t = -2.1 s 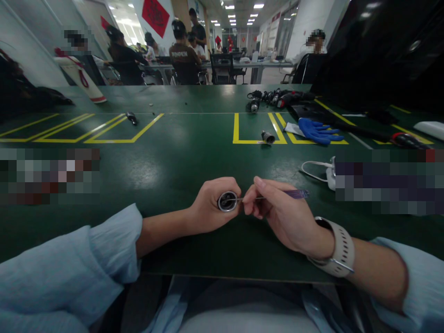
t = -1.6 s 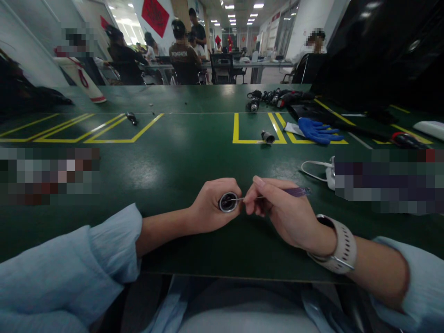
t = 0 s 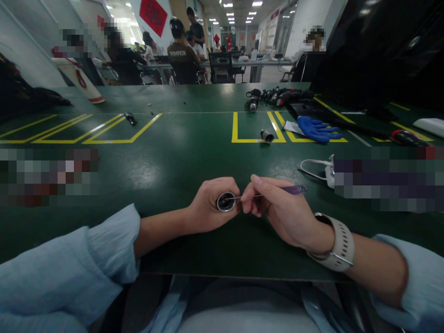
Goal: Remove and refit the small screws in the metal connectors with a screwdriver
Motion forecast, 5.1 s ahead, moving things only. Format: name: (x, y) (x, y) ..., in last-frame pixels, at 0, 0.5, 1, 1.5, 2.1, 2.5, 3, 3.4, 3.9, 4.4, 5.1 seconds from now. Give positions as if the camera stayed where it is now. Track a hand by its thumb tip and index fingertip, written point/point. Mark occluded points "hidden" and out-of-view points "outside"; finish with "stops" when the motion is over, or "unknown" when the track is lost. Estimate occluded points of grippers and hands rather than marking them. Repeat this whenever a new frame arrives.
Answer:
purple-handled screwdriver: (271, 193) (279, 201) (281, 203) (271, 196) (270, 195) (280, 201) (273, 219) (267, 226) (270, 231) (282, 225) (282, 212)
round metal connector: (226, 202) (227, 202) (224, 199) (223, 197) (225, 200) (224, 197) (225, 195) (221, 193) (222, 194) (218, 196) (199, 151)
left hand: (243, 205)/(236, 209) (244, 204)/(237, 210) (243, 201)/(238, 205) (243, 203)/(234, 204) (243, 204)/(236, 206) (242, 199)/(235, 203) (240, 196)/(233, 201) (247, 196)/(230, 199) (249, 199)/(231, 200) (240, 199)/(234, 199) (207, 151)/(208, 153)
right hand: (250, 177)/(244, 202) (249, 186)/(243, 212) (253, 186)/(244, 211) (252, 180)/(241, 202) (250, 179)/(242, 205) (253, 186)/(247, 212) (245, 202)/(241, 221) (241, 215)/(234, 226) (243, 220)/(236, 234) (254, 209)/(252, 232) (257, 196)/(251, 217)

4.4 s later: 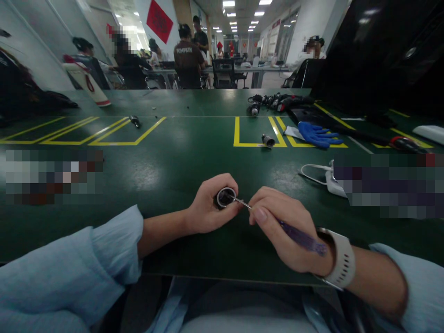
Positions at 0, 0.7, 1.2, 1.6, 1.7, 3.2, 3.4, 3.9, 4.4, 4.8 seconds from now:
purple-handled screwdriver: (283, 228) (283, 214) (275, 216) (269, 214) (270, 214) (279, 212) (281, 211) (288, 210) (281, 205) (280, 188)
round metal connector: (225, 197) (203, 155) (151, 128) (151, 129) (151, 130) (148, 133) stops
round metal connector: (268, 141) (268, 141) (268, 141) (268, 141) (268, 141) (268, 141) (271, 140) (253, 158) (228, 183) (233, 185)
left hand: (242, 201)/(236, 202) (210, 155)/(211, 156) (158, 131)/(155, 127) unknown
right hand: (256, 211)/(254, 234) (259, 199)/(253, 219) (251, 201)/(247, 222) (246, 201)/(243, 222) (246, 201)/(243, 222) (258, 197)/(250, 219) (258, 194)/(251, 216) (263, 193)/(257, 214) (258, 192)/(254, 212) (259, 176)/(255, 194)

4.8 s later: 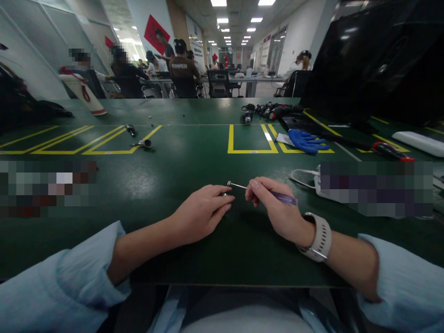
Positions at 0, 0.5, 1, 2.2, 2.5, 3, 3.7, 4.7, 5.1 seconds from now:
purple-handled screwdriver: (269, 193) (269, 195) (263, 196) (266, 207) (258, 213) (252, 224) (262, 223) (256, 204) (258, 212)
round metal connector: (226, 191) (225, 183) (222, 180) (215, 184) (217, 186) (213, 190) (212, 190) (214, 188) (212, 185)
tiny screw: hidden hidden (224, 214) (224, 214) (224, 214) (224, 214) (224, 214) (227, 217) (219, 190)
left hand: (227, 207)/(237, 201) (228, 202)/(232, 201) (226, 196)/(225, 197) (223, 184)/(224, 172) (226, 190)/(226, 173) (227, 192)/(225, 180) (225, 189)/(224, 180) (224, 191)/(224, 179) (222, 192)/(224, 178)
right hand: (250, 183)/(247, 200) (251, 184)/(250, 203) (243, 185)/(252, 211) (245, 193)/(246, 213) (238, 201)/(241, 217) (231, 212)/(236, 226) (236, 206)/(245, 230) (235, 194)/(247, 220) (239, 200)/(241, 219)

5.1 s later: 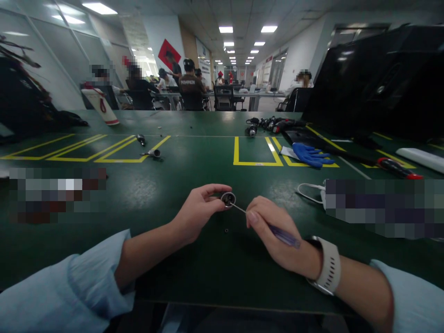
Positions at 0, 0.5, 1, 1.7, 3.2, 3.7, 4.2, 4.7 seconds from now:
purple-handled screwdriver: (268, 227) (259, 238) (259, 241) (256, 242) (269, 244) (260, 224) (267, 218) (265, 223)
tiny screw: (226, 230) (226, 230) (226, 230) (226, 230) (226, 230) (226, 230) (241, 240) (230, 199)
right hand: (250, 213)/(251, 233) (238, 225)/(241, 238) (238, 229)/(240, 241) (235, 227)/(237, 239) (248, 230)/(251, 235) (242, 226)/(246, 222) (253, 226)/(250, 224) (251, 213)/(250, 216)

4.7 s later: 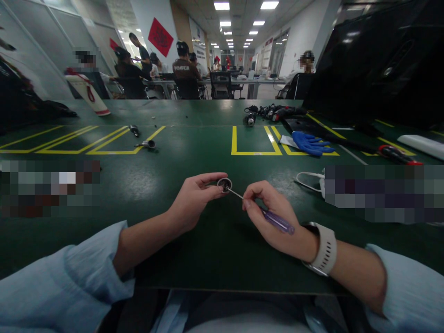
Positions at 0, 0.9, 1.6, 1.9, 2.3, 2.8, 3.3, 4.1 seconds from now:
purple-handled screwdriver: (263, 212) (259, 219) (257, 220) (260, 219) (257, 229) (254, 231) (254, 218) (231, 229)
round metal connector: (224, 185) (225, 192) (226, 192) (224, 190) (212, 168) (175, 147) (171, 142) (171, 142)
left hand: (229, 188)/(228, 175) (229, 190)/(232, 182) (230, 190)/(233, 184) (229, 188)/(232, 181) (218, 170)/(215, 159) (179, 147)/(178, 140) (200, 153)/(200, 144) (263, 290)/(283, 248)
right hand: (249, 202)/(247, 205) (244, 208)/(240, 210) (241, 208)/(237, 210) (244, 208)/(242, 210) (240, 218)/(236, 220) (238, 223)/(234, 225) (239, 215)/(234, 215) (220, 248)/(212, 220)

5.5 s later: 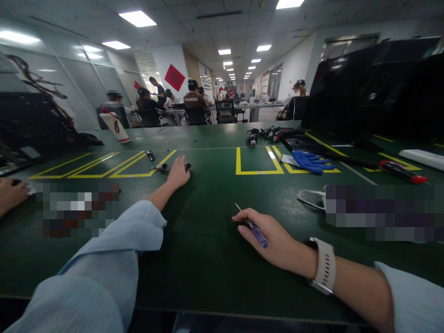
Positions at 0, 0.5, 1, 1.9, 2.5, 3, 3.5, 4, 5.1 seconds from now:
purple-handled screwdriver: (251, 226) (260, 231) (270, 238) (258, 223) (259, 224) (260, 227) (259, 224) (260, 228) (260, 221)
round metal connector: (187, 166) (207, 178) (228, 222) (223, 220) stops
left hand: (187, 171)/(187, 158) (209, 184)/(207, 175) (236, 236)/(232, 224) (233, 229)/(226, 228) (234, 229)/(226, 227) (234, 229)/(226, 228) (235, 232)/(226, 230) stops
right hand: (240, 231)/(234, 222) (242, 232)/(238, 234) (254, 233)/(252, 236) (243, 223)/(245, 224) (242, 225)/(245, 226) (242, 227)/(243, 229) (244, 225)/(245, 226) (244, 227)/(244, 227) (244, 222)/(247, 222)

